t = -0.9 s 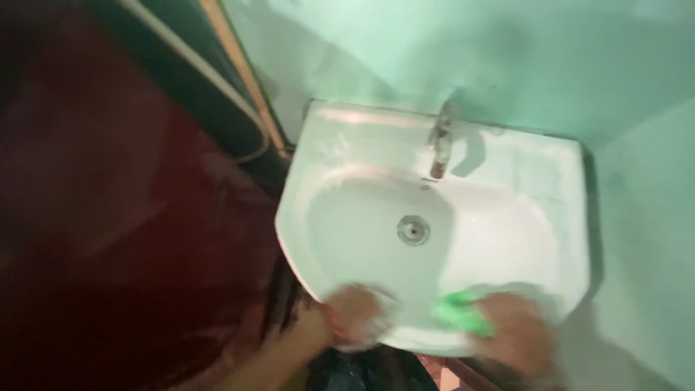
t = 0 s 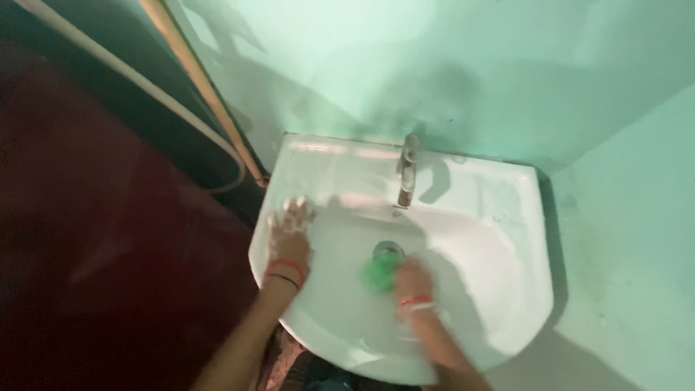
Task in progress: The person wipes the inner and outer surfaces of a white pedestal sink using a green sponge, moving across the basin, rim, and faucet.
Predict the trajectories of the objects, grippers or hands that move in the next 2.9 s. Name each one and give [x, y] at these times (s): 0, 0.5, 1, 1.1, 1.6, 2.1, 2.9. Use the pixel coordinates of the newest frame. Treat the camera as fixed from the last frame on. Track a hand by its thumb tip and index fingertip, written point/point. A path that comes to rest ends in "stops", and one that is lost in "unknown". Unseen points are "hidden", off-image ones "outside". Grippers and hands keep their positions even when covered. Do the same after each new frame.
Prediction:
green sponge: [382, 272] [323, 210] [402, 238] [330, 238] [370, 256] [413, 253] [393, 316]
left hand: [311, 249]/[314, 210] [327, 247]/[318, 215] [329, 248]/[316, 218] [331, 248]/[318, 220] [326, 250]/[316, 223] [328, 251]/[318, 224] [402, 311]/[404, 285]
right hand: [404, 269]/[405, 266] [343, 222]/[343, 210] [411, 239]/[412, 239] [335, 257]/[344, 252] [381, 268]/[384, 267] [416, 271]/[420, 261] [430, 296]/[420, 283]

